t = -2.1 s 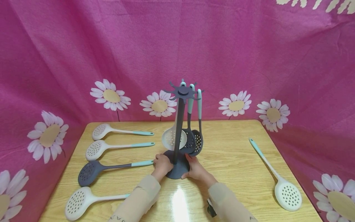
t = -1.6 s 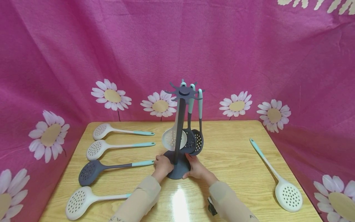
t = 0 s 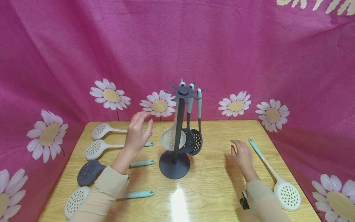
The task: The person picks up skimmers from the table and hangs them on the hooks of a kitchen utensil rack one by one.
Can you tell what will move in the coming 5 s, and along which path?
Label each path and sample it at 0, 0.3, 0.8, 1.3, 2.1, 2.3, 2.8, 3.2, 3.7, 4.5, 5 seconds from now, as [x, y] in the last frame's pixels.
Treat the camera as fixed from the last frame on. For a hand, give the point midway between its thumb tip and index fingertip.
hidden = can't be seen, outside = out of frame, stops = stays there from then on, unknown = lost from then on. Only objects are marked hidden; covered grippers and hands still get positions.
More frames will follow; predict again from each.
white skimmer with mint handle: [275, 175] [275, 175] [275, 174] [275, 174] [275, 174] [275, 174] [269, 158] [258, 140] [243, 123] [221, 127] [213, 132]
left hand: [155, 118] [162, 108] [174, 103] [176, 104] stops
right hand: [231, 142] [249, 140] [261, 151] [263, 159] [264, 160] [264, 160] [262, 149] [256, 133] [243, 121] [222, 127] [214, 132]

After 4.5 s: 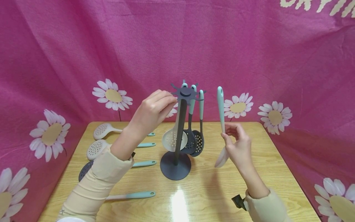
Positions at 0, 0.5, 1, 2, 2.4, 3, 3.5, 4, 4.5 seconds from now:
white skimmer with mint handle: [223, 128] [215, 133] [210, 135] [197, 135] stops
right hand: [224, 129] [216, 134] [211, 136] [198, 136] [204, 126] [209, 93] [206, 92] stops

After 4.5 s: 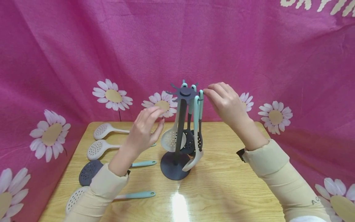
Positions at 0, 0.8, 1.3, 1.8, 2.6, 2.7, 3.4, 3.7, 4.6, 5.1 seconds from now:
white skimmer with mint handle: [115, 197] [115, 197] [115, 197] [107, 197] [108, 195] [108, 195] [121, 164] [131, 141] [148, 108] [155, 110]
left hand: [167, 116] [158, 172] [150, 187] [147, 189] [148, 183] [149, 181] [152, 153] [152, 131] [164, 91] [170, 93]

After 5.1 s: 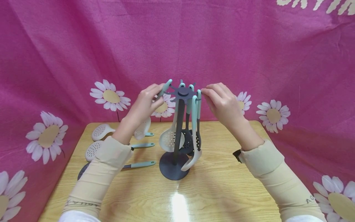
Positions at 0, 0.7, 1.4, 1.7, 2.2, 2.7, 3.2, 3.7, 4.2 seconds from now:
white skimmer with mint handle: [152, 110] [159, 112] [164, 117] stops
dark gray skimmer with mint handle: [125, 166] [125, 166] [125, 166] [125, 166] [125, 166] [125, 166] [125, 166] [125, 166] [114, 167]
left hand: [168, 93] [172, 100] [175, 102] [176, 102] [175, 102] [167, 109] [153, 134] [151, 158] [150, 163]

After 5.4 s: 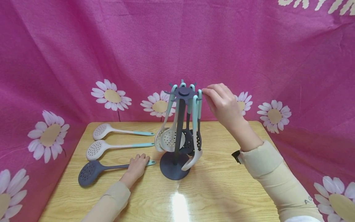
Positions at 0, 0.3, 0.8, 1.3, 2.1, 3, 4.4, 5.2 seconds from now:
dark gray skimmer with mint handle: [115, 167] [115, 167] [115, 166] [117, 160] [131, 142] [147, 125] [161, 126] [160, 127]
left hand: [150, 159] [150, 160] [149, 161] [146, 149] [144, 121] [156, 105] [172, 106] [172, 105]

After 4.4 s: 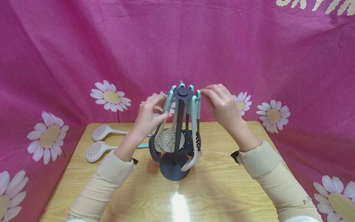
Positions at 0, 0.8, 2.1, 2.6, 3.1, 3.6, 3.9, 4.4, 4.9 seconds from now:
left hand: [171, 106] [171, 106] [147, 125] [142, 137] [142, 142] [142, 144] [142, 144] [142, 145] [140, 141]

